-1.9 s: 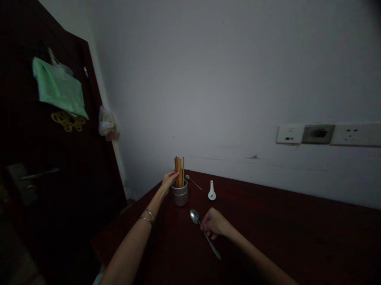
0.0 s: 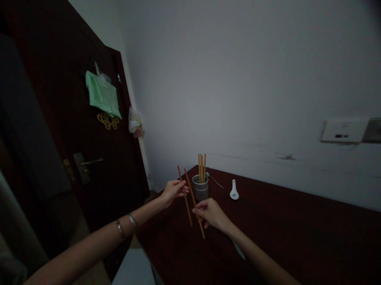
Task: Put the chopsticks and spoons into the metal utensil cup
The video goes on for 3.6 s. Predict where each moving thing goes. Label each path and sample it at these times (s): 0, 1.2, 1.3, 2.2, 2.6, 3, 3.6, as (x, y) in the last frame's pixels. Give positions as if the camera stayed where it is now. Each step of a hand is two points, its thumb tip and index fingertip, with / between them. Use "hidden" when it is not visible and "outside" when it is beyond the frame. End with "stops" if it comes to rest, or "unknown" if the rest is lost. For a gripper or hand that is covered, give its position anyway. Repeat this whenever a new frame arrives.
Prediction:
reddish-brown chopstick: (185, 196) (168, 213) stops
reddish-brown chopstick: (195, 203) (205, 229) stops
light wooden chopstick: hidden hidden hidden hidden hidden (197, 159) (230, 161)
light wooden chopstick: hidden hidden hidden hidden hidden (198, 159) (231, 160)
left hand: (186, 181)/(187, 186) (180, 191)/(180, 189) (185, 183)/(185, 180) (204, 167)/(203, 167) (203, 168)/(202, 167) (198, 154)/(198, 153) (232, 151)/(232, 149)

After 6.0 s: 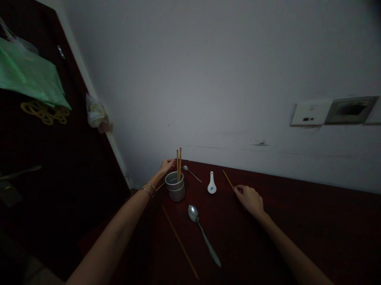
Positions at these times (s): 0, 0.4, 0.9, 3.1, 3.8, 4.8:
light wooden chopstick: (177, 166) (177, 166) (174, 159) (170, 167) (173, 168) (169, 168)
light wooden chopstick: (180, 165) (180, 165) (177, 157) (207, 166) (200, 168) (200, 178)
right hand: (235, 188)/(235, 190) (235, 189)/(235, 191) (236, 186)/(235, 186) (211, 168)/(211, 167) (204, 167)/(203, 166) (201, 175)/(200, 171)

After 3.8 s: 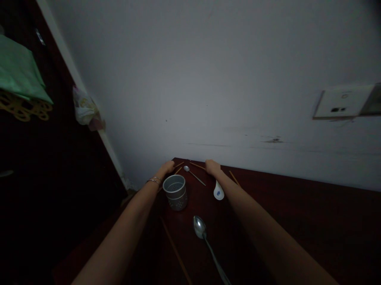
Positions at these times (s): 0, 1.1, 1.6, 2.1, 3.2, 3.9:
light wooden chopstick: (173, 169) (168, 169) (167, 170) (166, 171) (160, 181) (160, 181)
light wooden chopstick: (204, 169) (205, 181) (206, 184) (208, 184) (213, 187) (213, 187)
left hand: (178, 169)/(177, 170) (169, 171)/(168, 172) unknown
right hand: (207, 168)/(206, 166) (204, 176)/(203, 172) (206, 178)/(204, 175) (213, 172)/(213, 171) (364, 250)/(345, 224) unknown

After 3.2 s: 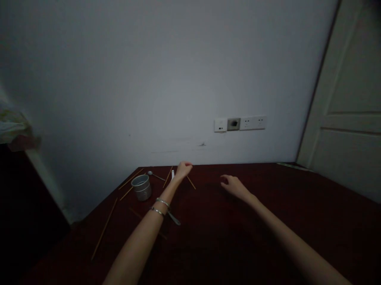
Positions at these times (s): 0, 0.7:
left hand: (190, 167)/(192, 166) (229, 234)/(217, 213)
right hand: (223, 183)/(221, 177) (237, 236)/(234, 216)

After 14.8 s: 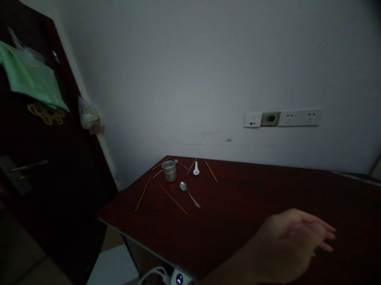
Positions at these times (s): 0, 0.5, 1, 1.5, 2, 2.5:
reddish-brown chopstick: (143, 194) (143, 194) (143, 194) (143, 194) (141, 193) (136, 171)
reddish-brown chopstick: (174, 199) (174, 199) (174, 199) (174, 199) (162, 190) (170, 185)
left hand: (318, 224)/(336, 229) (333, 187)/(340, 184) (187, 134)/(193, 139) (148, 176)/(146, 178) (151, 187)/(146, 188) (140, 160)/(138, 160)

